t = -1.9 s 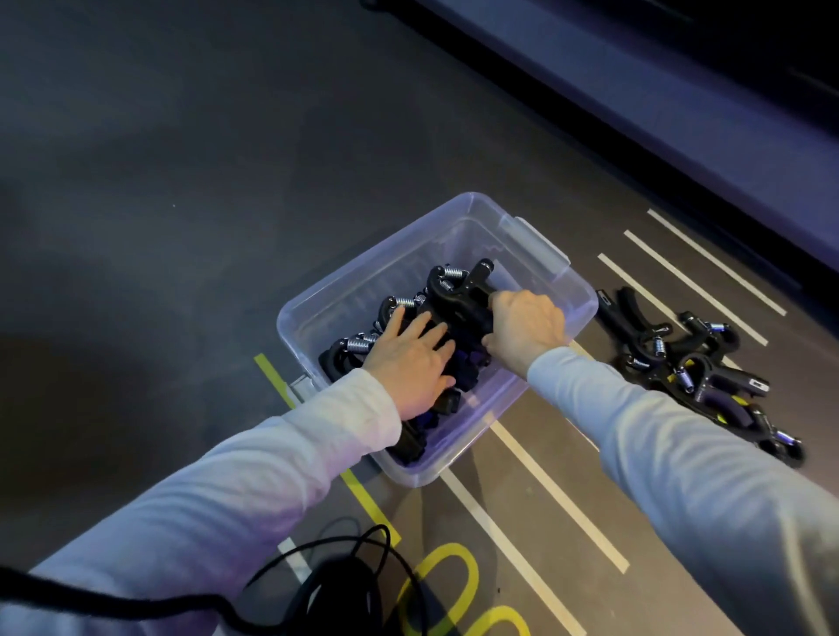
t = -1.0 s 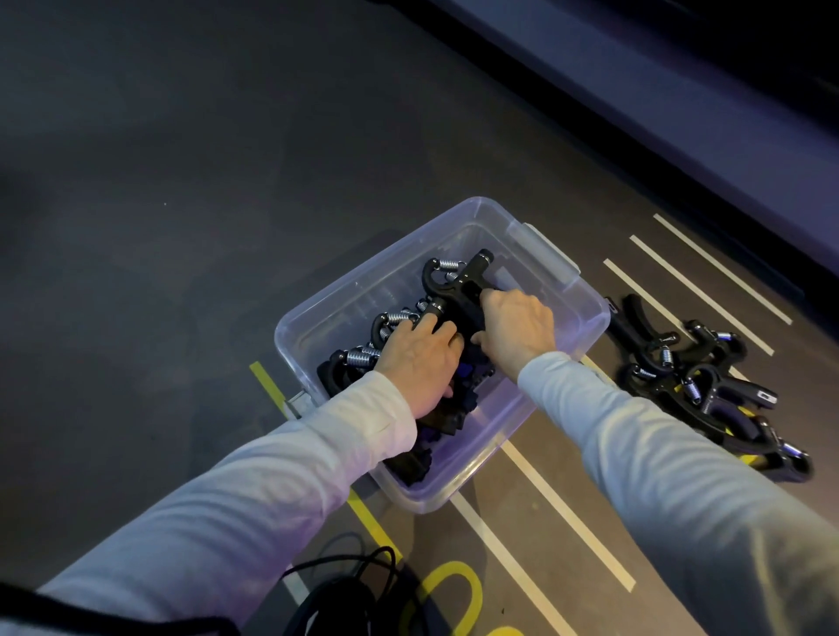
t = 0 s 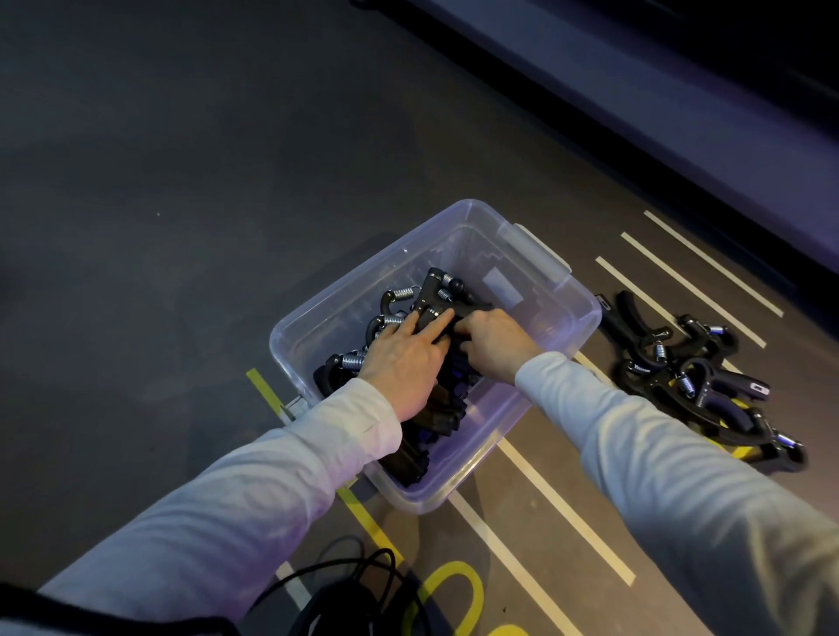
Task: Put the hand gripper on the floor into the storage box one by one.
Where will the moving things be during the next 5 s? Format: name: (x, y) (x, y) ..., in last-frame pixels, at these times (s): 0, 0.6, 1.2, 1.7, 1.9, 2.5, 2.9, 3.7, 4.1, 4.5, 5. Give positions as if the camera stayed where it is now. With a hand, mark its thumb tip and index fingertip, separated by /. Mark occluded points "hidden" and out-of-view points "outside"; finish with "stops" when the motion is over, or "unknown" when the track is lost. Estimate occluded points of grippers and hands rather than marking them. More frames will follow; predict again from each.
black hand gripper: (658, 391) (658, 391) (658, 391) (660, 403) (660, 401) (698, 402) (685, 288) (471, 288) (470, 288) (475, 294) (480, 300)
left hand: (438, 366)/(455, 322) (612, 385)/(599, 324) (550, 424)/(565, 359) (532, 413)/(571, 360) (525, 400)/(584, 348) (544, 392)/(600, 344) (502, 434)/(510, 386) (451, 481)/(442, 470) (452, 485)/(444, 485) (452, 505)/(445, 483) (453, 505)/(436, 434)
right hand: (467, 341)/(458, 340) (610, 351)/(608, 303) (785, 473)/(778, 433) (665, 433)/(680, 420) (665, 428)/(677, 415) (714, 432)/(706, 421) (706, 349)/(686, 311) (484, 315)/(492, 298) (478, 329)/(495, 309) (484, 339)/(506, 324) (492, 341)/(505, 326)

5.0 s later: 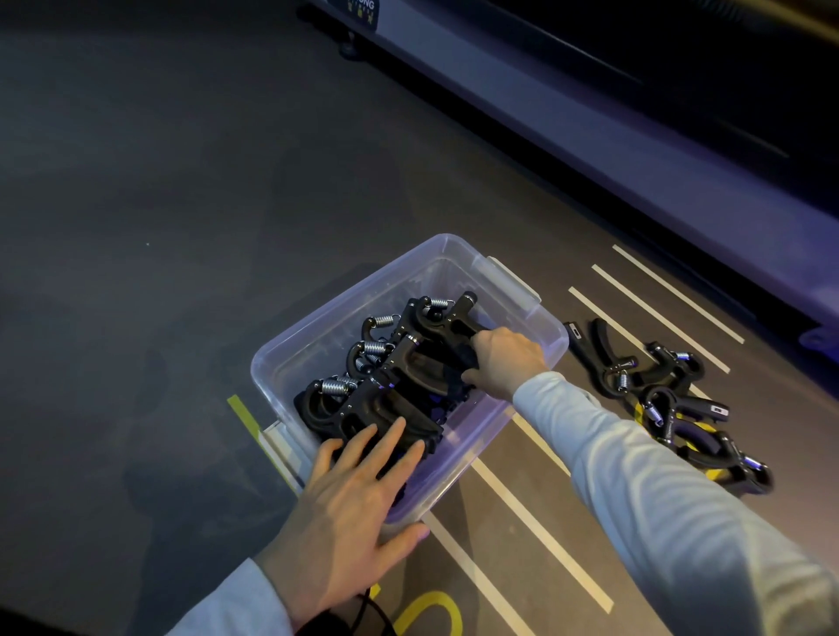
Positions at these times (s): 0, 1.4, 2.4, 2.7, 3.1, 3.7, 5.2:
black hand gripper: (737, 469) (737, 469) (737, 469) (737, 470) (734, 470) (790, 501) (384, 435)
left hand: (427, 526)/(412, 456) (432, 509)/(403, 460) (641, 522)/(665, 446) (724, 566)/(709, 495) (696, 556)/(724, 487) (609, 526)/(618, 462) (340, 514)/(344, 475)
right hand: (467, 366)/(480, 351) (475, 364)/(461, 329) (703, 505)/(708, 469) (726, 516)/(720, 478) (724, 502)/(707, 471) (802, 517)/(829, 493) (389, 449)/(379, 422)

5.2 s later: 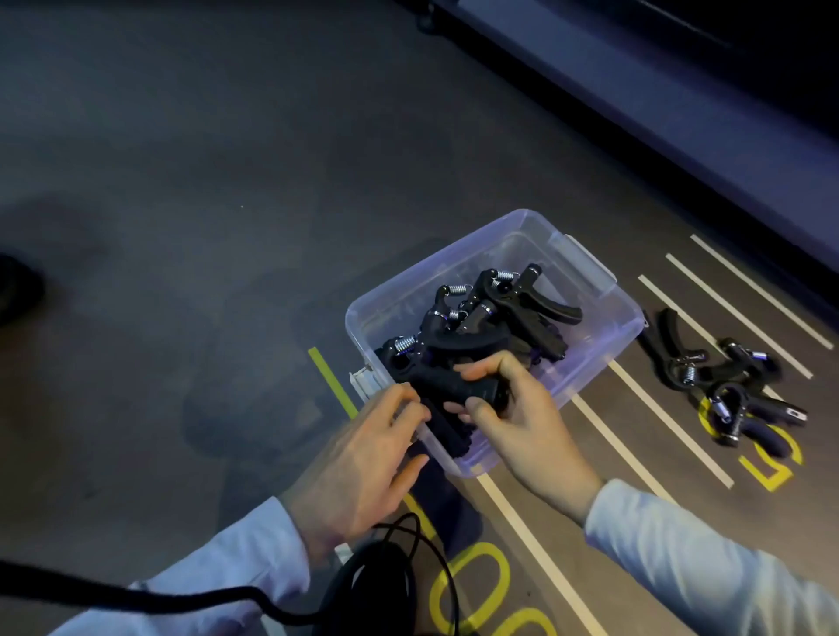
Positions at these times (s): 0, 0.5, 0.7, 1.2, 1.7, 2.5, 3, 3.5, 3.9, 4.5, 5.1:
black hand gripper: (459, 391) (443, 400) (438, 398) (435, 390) (427, 378) (428, 379) hidden hidden hidden (399, 351) (399, 351)
black hand gripper: (742, 417) (742, 417) (742, 417) (742, 417) (742, 417) (742, 417) (742, 417) (738, 415) (737, 414) outside (566, 362)
left hand: (422, 451)/(426, 418) (419, 423)/(409, 396) (419, 419)/(403, 401) (437, 400)/(436, 339) (440, 363)/(442, 294) (438, 370)/(451, 313) (700, 413)/(684, 348) (787, 447)/(781, 382) (753, 449)/(760, 391) (729, 439)/(739, 357) (553, 399)/(557, 388)
right hand: (469, 400)/(464, 374) (439, 428)/(425, 376) (452, 428)/(422, 372) (460, 426)/(452, 403) (440, 427)/(456, 341) (451, 423)/(465, 342) (763, 425)/(796, 399) (724, 427)/(749, 418) (738, 433)/(750, 426) outside (625, 347)/(587, 358)

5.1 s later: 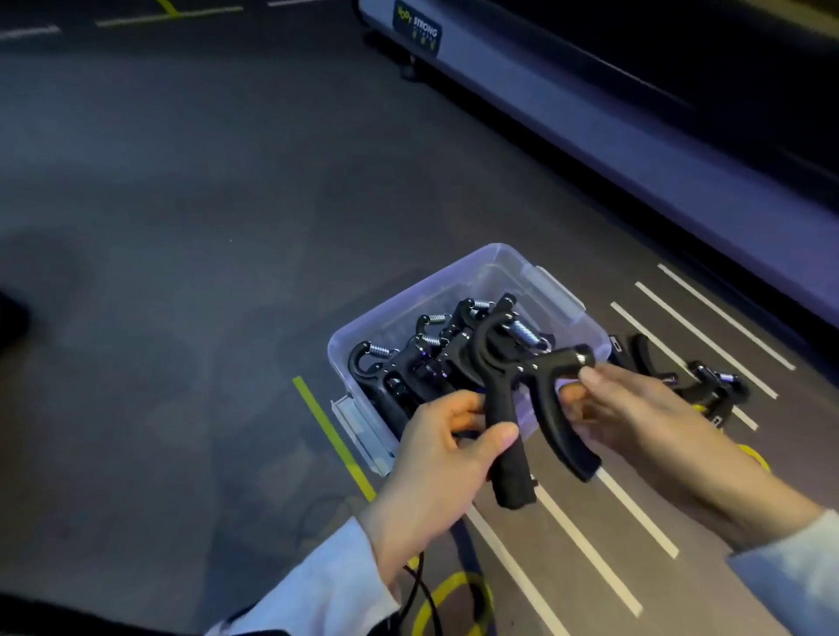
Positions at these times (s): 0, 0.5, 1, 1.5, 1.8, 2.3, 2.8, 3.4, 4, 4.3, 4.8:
black hand gripper: (528, 387) (482, 324) (461, 346) (468, 347) stops
black hand gripper: (637, 361) (637, 361) (637, 361) (637, 361) (637, 361) (637, 361) (637, 361) (637, 361) (640, 360) (653, 369) (620, 333)
left hand: (518, 422)/(521, 411) (475, 429)/(460, 368) (468, 437)/(462, 370) (479, 424)/(477, 369) (479, 424)/(479, 365) (465, 446)/(464, 387) (493, 426)/(481, 371) (569, 440)/(581, 364) (531, 426)/(566, 378) (564, 413)/(586, 358) (553, 356)/(564, 369)
right hand: (573, 372)/(548, 383) (507, 334)/(500, 327) (484, 354)/(476, 332) (496, 360)/(489, 348) (500, 365)/(495, 356) (501, 370)/(497, 363) (510, 351)/(509, 336) (685, 422)/(682, 416) (636, 379)/(640, 366) (651, 383)/(656, 380) (628, 378)/(619, 346)

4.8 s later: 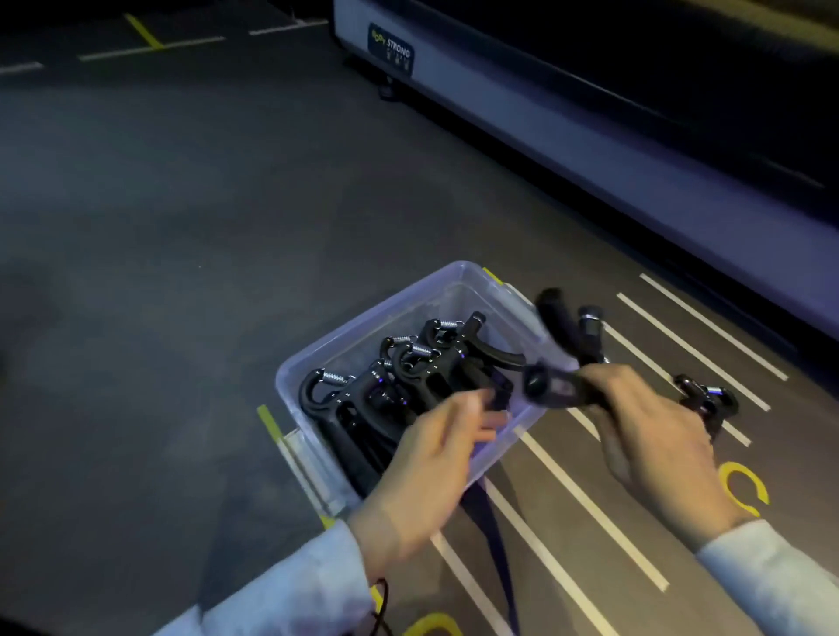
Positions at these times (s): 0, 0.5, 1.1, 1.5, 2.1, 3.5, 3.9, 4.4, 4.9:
black hand gripper: (572, 357) (466, 373) (536, 309) (473, 320) (464, 336) (454, 343) (462, 341) stops
left hand: (491, 387)/(512, 397) (492, 427)/(506, 431) (499, 413)/(490, 370) (486, 416)/(474, 365) (468, 411)/(467, 365) (472, 427)/(458, 372) (579, 436)/(581, 373) unknown
right hand: (586, 403)/(574, 370) (512, 402)/(512, 386) (564, 318)/(573, 312) (493, 341)/(489, 309) (483, 362)/(464, 318) (474, 372)/(477, 325) (674, 375)/(679, 353) (697, 425)/(708, 444) (711, 433)/(720, 456)

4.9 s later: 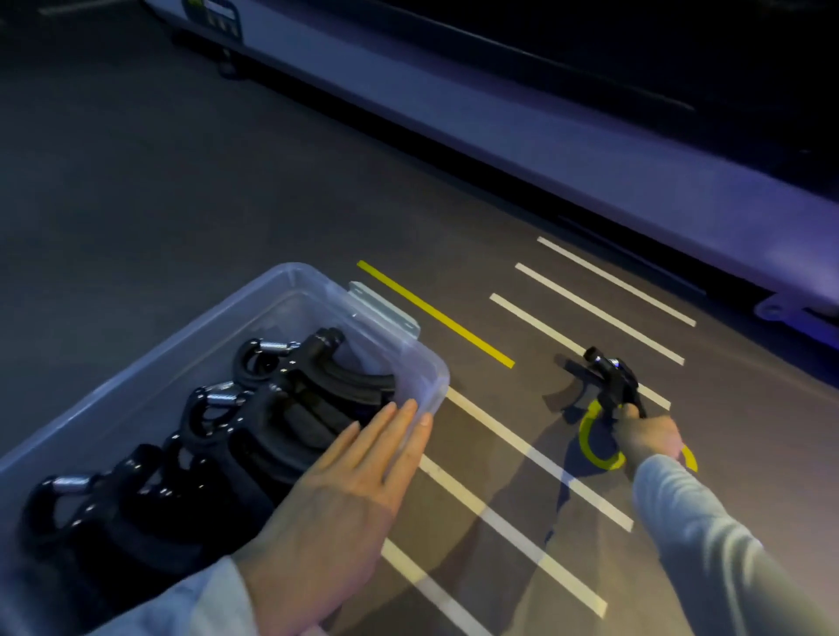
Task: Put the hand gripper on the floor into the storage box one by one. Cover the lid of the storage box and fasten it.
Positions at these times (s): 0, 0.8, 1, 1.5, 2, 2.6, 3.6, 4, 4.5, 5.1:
black hand gripper: (615, 383) (267, 308) (265, 340) (284, 361) (273, 363) (205, 425) hidden hidden hidden hidden
left hand: (404, 499)/(418, 425) (306, 518)/(308, 426) (303, 514)/(304, 424) (286, 499)/(285, 410) (290, 471)/(263, 377) outside/(76, 554) unknown
right hand: (626, 410)/(640, 431) (292, 359)/(275, 279) (314, 400)/(287, 324) (328, 404)/(304, 330) (306, 413)/(303, 345) outside unknown

